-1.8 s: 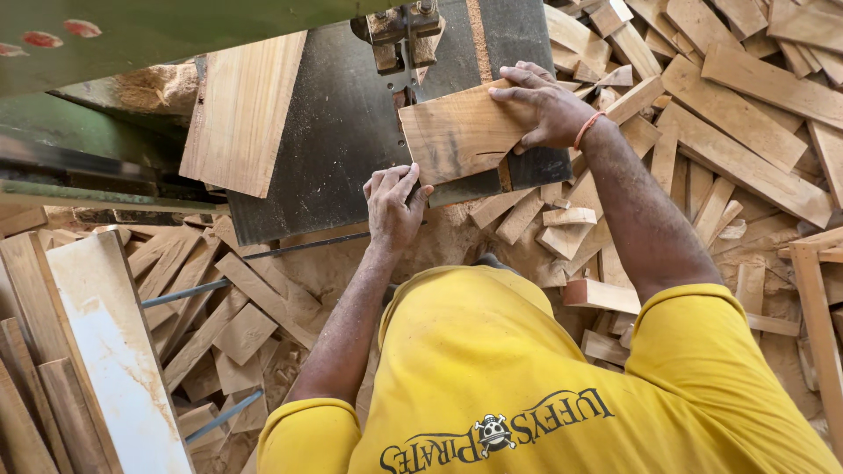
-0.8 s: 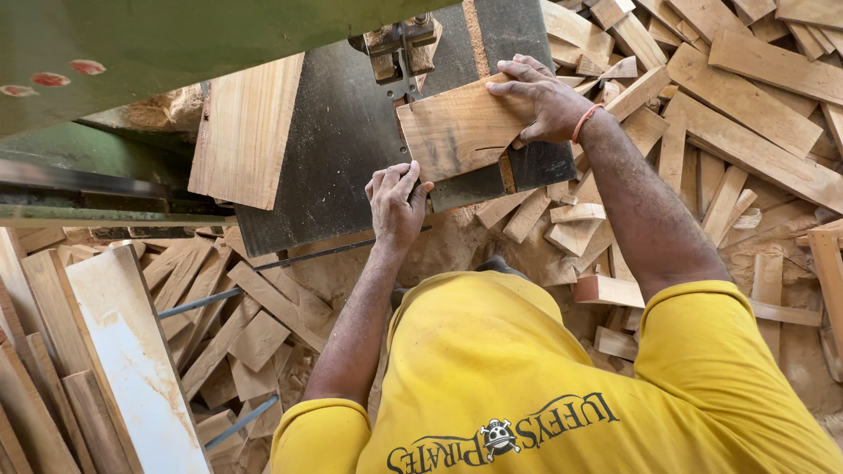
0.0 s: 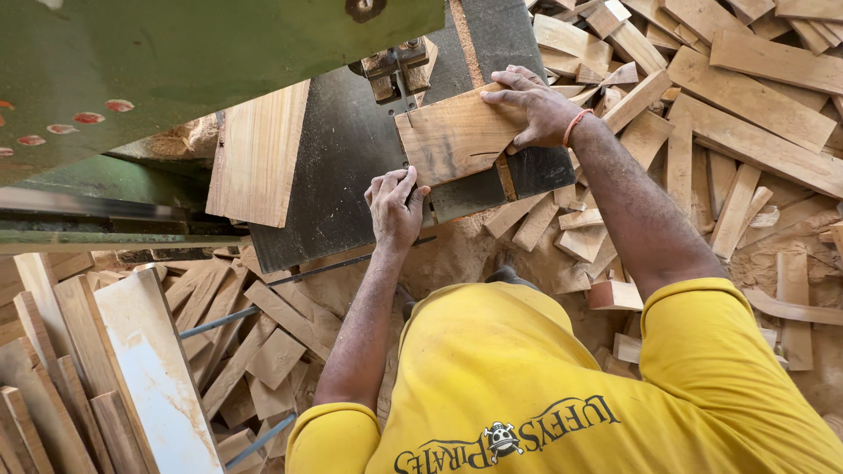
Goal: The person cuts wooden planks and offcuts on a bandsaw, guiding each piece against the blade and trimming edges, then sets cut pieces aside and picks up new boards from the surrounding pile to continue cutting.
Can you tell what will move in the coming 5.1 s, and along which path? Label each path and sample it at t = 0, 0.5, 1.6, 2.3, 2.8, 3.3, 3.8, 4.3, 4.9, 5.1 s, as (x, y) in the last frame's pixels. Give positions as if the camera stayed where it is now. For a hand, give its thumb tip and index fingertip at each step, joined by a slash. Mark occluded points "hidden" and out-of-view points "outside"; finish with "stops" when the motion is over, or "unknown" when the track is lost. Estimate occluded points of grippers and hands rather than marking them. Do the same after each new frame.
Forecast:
short wooden block with dark streak: (457, 136) (453, 134) (448, 126) (453, 115) (456, 116) (457, 112) (454, 107) (452, 103) stops
left hand: (429, 187)/(412, 168) (423, 184)/(406, 165) (414, 172)/(397, 153) (414, 161)/(401, 143) (414, 159)/(403, 143) (412, 154)/(401, 136) (407, 146)/(399, 131) (403, 140)/(396, 125) (402, 134)/(393, 115) (402, 129)/(392, 111)
right hand: (511, 153)/(478, 97) (507, 154)/(473, 95) (493, 154)/(466, 87) (499, 138)/(472, 78) (504, 142)/(481, 82) (504, 137)/(482, 78) (498, 136)/(478, 72) (491, 135)/(475, 68) (489, 136)/(480, 69) (488, 135)/(482, 68)

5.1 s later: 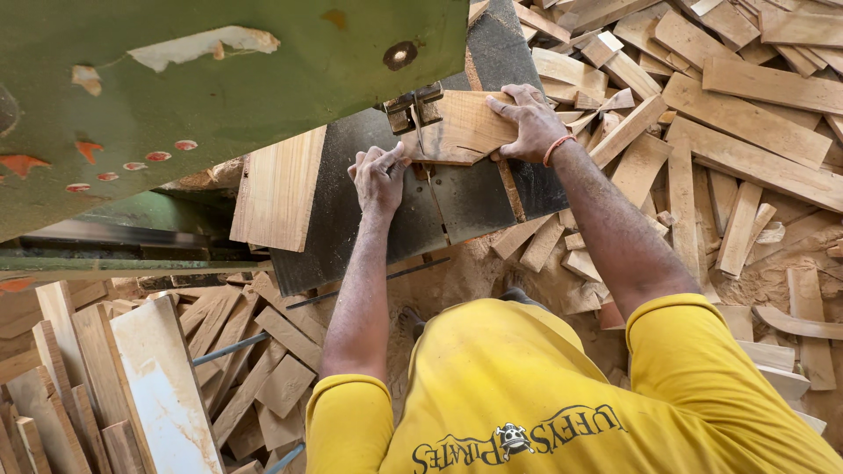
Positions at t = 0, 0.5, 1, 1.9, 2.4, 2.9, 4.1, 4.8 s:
short wooden block with dark streak: (462, 126) (468, 122) (464, 232) (452, 214) (452, 209) (451, 206) (453, 193) (454, 185)
left hand: (413, 157)/(404, 140) (380, 124)/(372, 115) (454, 252)/(421, 216) (473, 282)/(430, 234) (473, 274)/(431, 227) (477, 269)/(434, 224) (486, 255)/(438, 215) (487, 241)/(442, 208)
right hand: (495, 160)/(487, 99) (498, 156)/(493, 98) (487, 259)/(511, 213) (476, 210)/(490, 166) (474, 203)/(490, 161) (475, 197)/(489, 155) (476, 185)/(483, 142) (475, 175)/(478, 130)

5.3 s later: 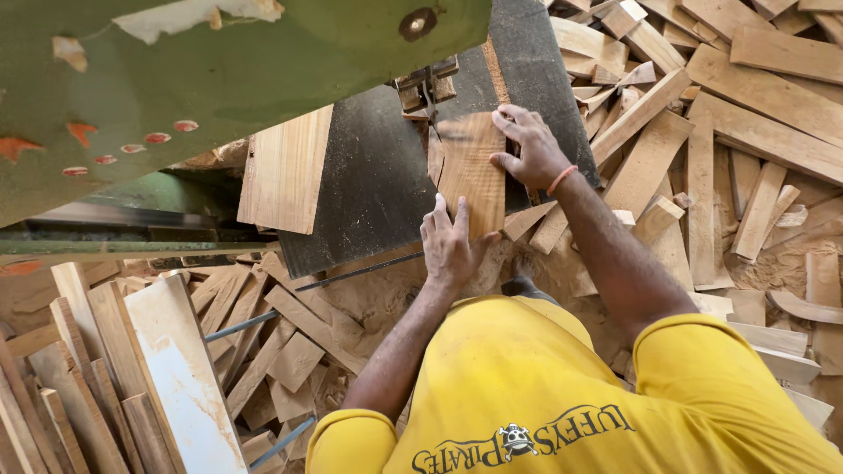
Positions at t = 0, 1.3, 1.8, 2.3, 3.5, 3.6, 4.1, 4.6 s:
short wooden block with dark streak: (470, 171) (470, 154) (469, 149) (467, 145) (485, 188) (475, 219) (506, 361) outside
left hand: (499, 235)/(458, 199) (500, 214)/(463, 182) (502, 208)/(463, 178) (499, 205)/(462, 175) (473, 319)/(481, 307) (449, 321)/(455, 311) (459, 343)/(459, 336) (510, 341)/(506, 332)
right hand: (492, 161)/(497, 115) (488, 138)/(485, 90) (480, 133)/(476, 82) (475, 131)/(469, 80) (485, 230)/(481, 239) (486, 255)/(484, 250) (512, 359)/(511, 366) outside

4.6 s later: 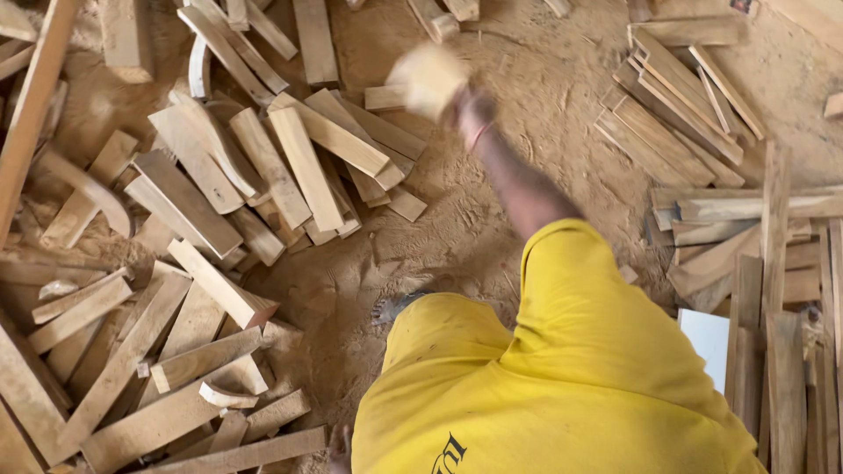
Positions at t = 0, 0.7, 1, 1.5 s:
left hand: (356, 409)/(355, 416) (354, 383)/(363, 395) (393, 451)/(411, 450) outside
right hand: (476, 73)/(456, 99) (373, 383)/(358, 372) (327, 371)/(320, 353) outside/(325, 471)

